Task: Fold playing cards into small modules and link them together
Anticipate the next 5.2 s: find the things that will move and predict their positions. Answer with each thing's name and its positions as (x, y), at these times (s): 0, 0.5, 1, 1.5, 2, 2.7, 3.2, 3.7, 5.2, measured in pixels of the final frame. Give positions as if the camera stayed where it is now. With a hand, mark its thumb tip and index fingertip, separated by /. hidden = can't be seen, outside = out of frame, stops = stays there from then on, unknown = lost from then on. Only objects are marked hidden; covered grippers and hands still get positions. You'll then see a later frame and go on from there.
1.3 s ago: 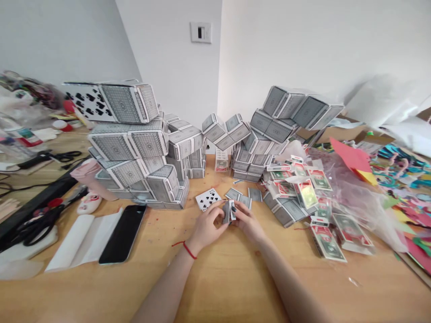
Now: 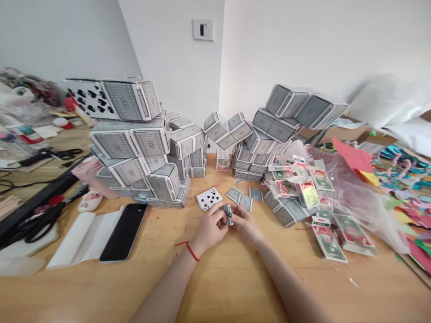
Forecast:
left hand: (223, 225)/(226, 225) (227, 225)/(233, 223) (229, 217)/(232, 210) (229, 221)/(227, 202) (230, 223)/(227, 203) (223, 220)/(225, 203) (223, 219)/(225, 203) (223, 217)/(226, 204) (218, 208)/(218, 215)
right hand: (231, 215)/(229, 207) (230, 220)/(233, 207) (229, 226)/(237, 199) (235, 215)/(235, 198) (238, 216)/(238, 197) (231, 214)/(225, 207) (230, 212)/(227, 215) (230, 213)/(231, 218) (226, 220)/(227, 222)

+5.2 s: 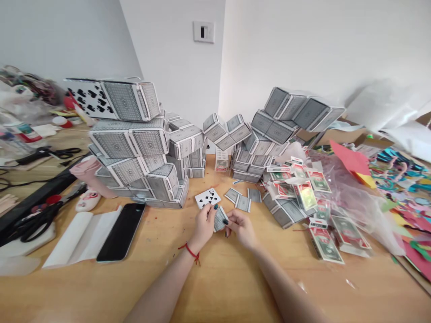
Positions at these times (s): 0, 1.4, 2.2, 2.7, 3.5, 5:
folded playing card module: (220, 218) (243, 202) stops
eight of spades playing card: (207, 198) (233, 210) (229, 211) (231, 211) (226, 213) (226, 213)
black-suited playing card: hidden (206, 197) (212, 198) (225, 212) (225, 213) (223, 216)
left hand: (216, 208)/(217, 216) (219, 215)/(224, 204) (212, 211)/(219, 210) (216, 211)/(217, 202) (217, 211)/(218, 207) (220, 213)/(218, 211)
right hand: (224, 221)/(225, 223) (236, 209)/(235, 211) (236, 208)/(235, 213) (233, 211)/(230, 211) (232, 213)/(229, 210) (230, 218)/(225, 213)

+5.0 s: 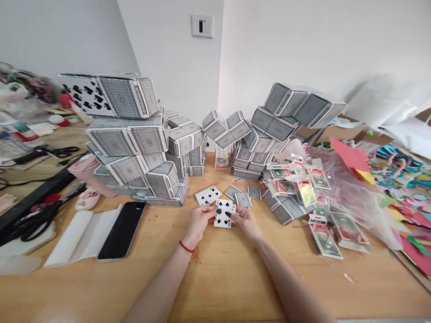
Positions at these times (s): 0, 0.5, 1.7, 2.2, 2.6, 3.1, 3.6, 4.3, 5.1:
eight of spades playing card: (226, 211) (226, 212) (224, 211) (229, 208) (229, 215) (226, 215) (226, 215) (229, 219) (225, 222)
black-suited playing card: (223, 214) (223, 214) (224, 212) (228, 208) (229, 215) (225, 215) (226, 215) (229, 220) (224, 225)
left hand: (220, 211)/(218, 209) (219, 210)/(215, 214) (218, 209)/(217, 214) (227, 216)/(224, 221) (226, 215)/(223, 221) (221, 212)/(219, 218) (218, 210)/(222, 204) (219, 214)/(226, 216) (220, 213)/(222, 214)
right hand: (230, 215)/(225, 211) (228, 215)/(225, 211) (229, 212)/(223, 211) (230, 214)/(227, 213) (233, 207)/(232, 218) (231, 213)/(230, 215) (231, 210)/(229, 205) (232, 209)/(232, 209) (230, 211)/(230, 218)

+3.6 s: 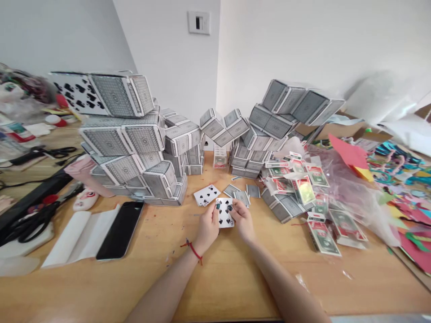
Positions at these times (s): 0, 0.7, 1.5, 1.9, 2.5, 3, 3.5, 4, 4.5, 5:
eight of spades playing card: (225, 214) (228, 218) (223, 221) (223, 220) (223, 224) (220, 206) (224, 215) (223, 213) (224, 215) (224, 219)
black-suited playing card: (224, 214) (228, 219) (222, 224) (222, 223) (222, 226) (219, 205) (224, 215) (223, 213) (224, 215) (224, 219)
left hand: (217, 209)/(220, 203) (218, 213)/(224, 215) (218, 212)/(221, 213) (222, 211)/(223, 211) (223, 213)/(224, 220) (218, 207)/(217, 203) (221, 219)/(218, 218) (217, 209)/(218, 206) (216, 209)/(218, 208) (218, 213)/(225, 212)
right hand: (229, 209)/(228, 204) (230, 208)/(231, 208) (228, 210)/(228, 217) (227, 210)/(223, 215) (227, 216)/(227, 225) (229, 209)/(230, 211) (229, 211)/(226, 211) (228, 210)/(223, 208) (229, 210)/(226, 208) (228, 211)/(227, 216)

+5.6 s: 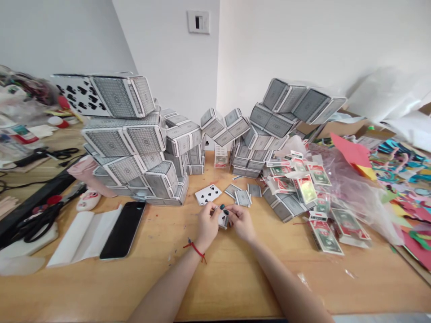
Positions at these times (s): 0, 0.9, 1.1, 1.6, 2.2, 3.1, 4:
eight of spades playing card: (224, 218) (223, 208) (222, 207) (226, 213) (231, 205) (230, 211) (228, 210)
black-suited playing card: (224, 218) (223, 208) (221, 207) (224, 213) (216, 201) (228, 211) (226, 210)
left hand: (221, 208)/(219, 213) (220, 209)/(218, 199) (214, 207)/(215, 196) (218, 209)/(224, 200) (210, 204)/(209, 197) (228, 222)/(227, 223) (225, 220)/(227, 219)
right hand: (225, 211)/(223, 214) (228, 210)/(224, 208) (229, 209)/(226, 211) (230, 212)/(227, 210) (237, 201)/(232, 202) (232, 208)/(230, 202) (229, 211)/(229, 201)

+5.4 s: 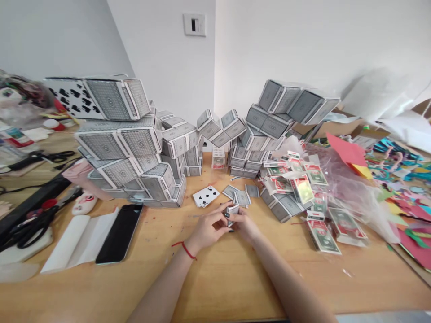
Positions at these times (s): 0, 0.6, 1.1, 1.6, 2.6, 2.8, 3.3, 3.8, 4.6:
eight of spades playing card: (232, 214) (230, 213) (228, 215) (225, 207) (223, 211) (221, 210) (221, 210) (221, 208) (220, 215)
black-suited playing card: (229, 214) (225, 212) (222, 214) (223, 207) (221, 211) (219, 210) (219, 210) (220, 208) (219, 215)
left hand: (230, 230)/(229, 231) (226, 218)/(231, 215) (225, 227)/(228, 214) (222, 220)/(218, 200) (222, 221)/(220, 202) (218, 219)/(218, 202) (215, 218)/(220, 203) (214, 218)/(221, 203) (220, 211)/(219, 211)
right hand: (227, 216)/(225, 209) (225, 223)/(225, 204) (227, 223)/(224, 206) (228, 217)/(228, 196) (225, 222)/(224, 202) (226, 213)/(222, 203) (226, 211)/(222, 220) (226, 211)/(221, 213) (221, 218)/(219, 218)

